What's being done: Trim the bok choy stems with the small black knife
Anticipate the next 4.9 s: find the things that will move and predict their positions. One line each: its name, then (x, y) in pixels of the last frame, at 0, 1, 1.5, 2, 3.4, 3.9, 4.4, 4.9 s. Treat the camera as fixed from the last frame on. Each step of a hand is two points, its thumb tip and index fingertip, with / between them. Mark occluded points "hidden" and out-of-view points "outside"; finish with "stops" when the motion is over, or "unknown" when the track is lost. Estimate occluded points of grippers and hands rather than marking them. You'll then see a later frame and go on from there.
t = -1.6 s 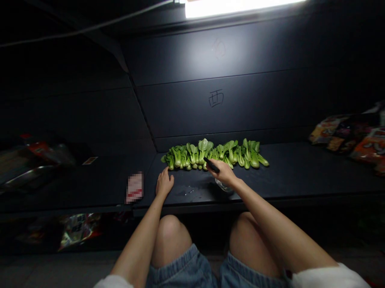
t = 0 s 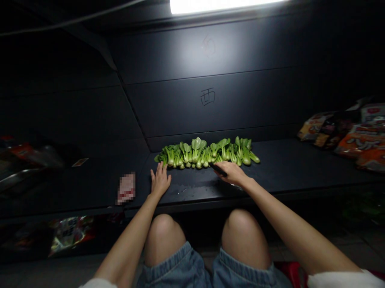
clear spray bottle with black nozzle: (229, 176) (230, 175) (239, 176) (241, 174) (255, 174) (259, 173) (262, 173) (257, 175)
left hand: (169, 175)/(168, 165) (199, 174)/(191, 162) (198, 175)/(191, 163) unknown
right hand: (217, 171)/(214, 168) (217, 170)/(215, 166) (225, 169)/(222, 164) (229, 166)/(226, 162) (241, 161)/(242, 164) (247, 159)/(247, 161) (250, 159)/(250, 161) (245, 162)/(245, 163)

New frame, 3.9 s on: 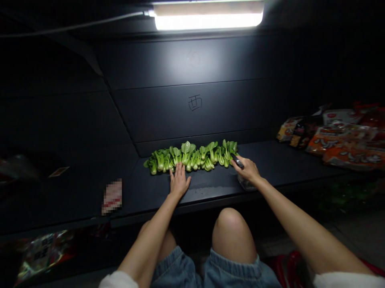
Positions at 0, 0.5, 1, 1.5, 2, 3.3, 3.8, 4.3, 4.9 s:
clear spray bottle with black nozzle: (244, 173) (245, 173) (242, 175) (235, 177) (226, 178) (209, 179) (201, 177) (200, 178) (189, 178)
left hand: (189, 177)/(185, 165) (190, 176)/(186, 166) (189, 175)/(186, 166) (179, 174)/(177, 166) (179, 175)/(178, 167) (171, 178)/(170, 169) (171, 178)/(169, 169) (171, 177)/(169, 169) (155, 183)/(153, 174)
right hand: (232, 161)/(233, 163) (235, 161)/(235, 163) (230, 164)/(231, 165) (224, 170)/(224, 168) (214, 171)/(215, 169) (197, 174)/(199, 172) (190, 172)/(192, 170) (188, 171)/(190, 169) (177, 172)/(180, 170)

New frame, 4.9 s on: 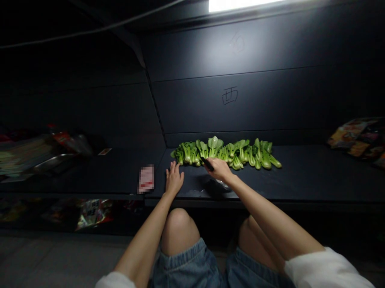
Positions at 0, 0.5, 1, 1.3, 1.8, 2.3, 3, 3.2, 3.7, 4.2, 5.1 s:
clear spray bottle with black nozzle: (217, 174) (211, 175) (207, 174) (204, 175) (204, 175) (208, 174) (224, 175) (226, 176) (232, 176) (239, 175) (249, 175)
left hand: (182, 172)/(180, 164) (181, 172)/(178, 165) (179, 171)/(177, 165) (174, 170)/(175, 163) (173, 172)/(175, 164) (175, 172)/(177, 165) (176, 172)/(178, 166) (176, 172)/(178, 166) (177, 172)/(178, 166) (178, 172)/(178, 166) (189, 170)/(190, 163)
right hand: (205, 165)/(207, 164) (199, 163)/(201, 162) (195, 167)/(196, 165) (192, 169)/(194, 168) (191, 170)/(194, 168) (196, 167)/(197, 166) (212, 166)/(212, 162) (213, 166)/(213, 163) (219, 166)/(220, 165) (227, 163)/(228, 162) (241, 158)/(242, 163)

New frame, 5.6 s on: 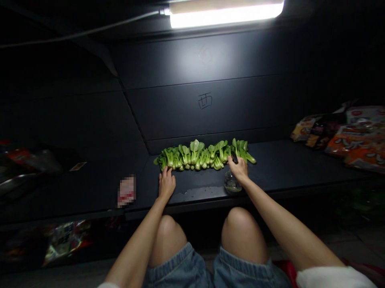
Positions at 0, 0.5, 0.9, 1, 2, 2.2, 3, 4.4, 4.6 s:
clear spray bottle with black nozzle: (233, 174) (239, 175) (240, 174) (237, 175) (207, 176) (204, 176) (202, 176) (213, 175) (213, 175)
left hand: (172, 176)/(172, 169) (172, 176)/(172, 169) (173, 176)/(173, 168) (173, 176)/(173, 168) (186, 177)/(186, 169) (199, 181)/(197, 170) (205, 167)/(203, 161) (221, 169)/(221, 166) (221, 170)/(221, 167)
right hand: (230, 157)/(228, 162) (238, 157)/(237, 161) (238, 156)/(238, 162) (233, 157)/(233, 162) (199, 160)/(201, 157) (196, 171)/(208, 149) (224, 165)/(223, 159) (249, 160)/(240, 159) (249, 159)/(240, 159)

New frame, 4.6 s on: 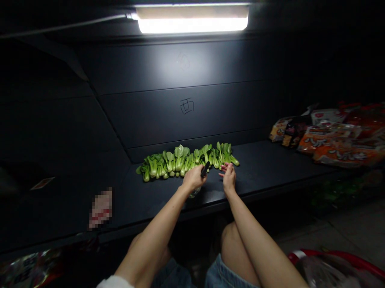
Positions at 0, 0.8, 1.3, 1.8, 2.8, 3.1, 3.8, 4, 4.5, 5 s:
clear spray bottle with black nozzle: (197, 182) (200, 181) (199, 180) (187, 182) (180, 183) (175, 182) (168, 185) (164, 185) (160, 186) (156, 186)
left hand: (205, 176)/(206, 172) (208, 176)/(209, 172) (206, 174)/(206, 171) (195, 173)/(194, 171) (186, 171)/(185, 171) (180, 173)/(181, 172) (173, 174)/(174, 173) (170, 174)/(170, 172) (165, 173)/(166, 172) (161, 174)/(162, 172)
right hand: (231, 163)/(224, 163) (230, 164)/(222, 163) (228, 164)/(219, 163) (224, 163)/(218, 162) (216, 163)/(210, 161) (213, 163)/(207, 161) (200, 166)/(197, 162) (198, 166)/(195, 162) (194, 167)/(192, 164) (190, 169)/(187, 166)

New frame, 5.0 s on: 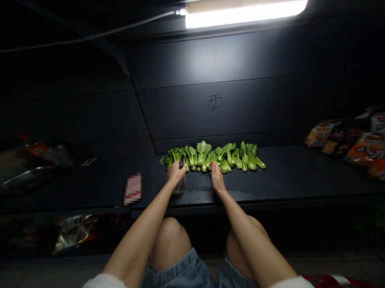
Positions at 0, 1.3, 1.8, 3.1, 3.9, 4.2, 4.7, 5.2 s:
clear spray bottle with black nozzle: (179, 177) (169, 178) (166, 180) hidden (172, 177) (175, 178) stops
left hand: (185, 166)/(185, 165) (173, 164)/(173, 166) (169, 165)/(170, 167) unknown

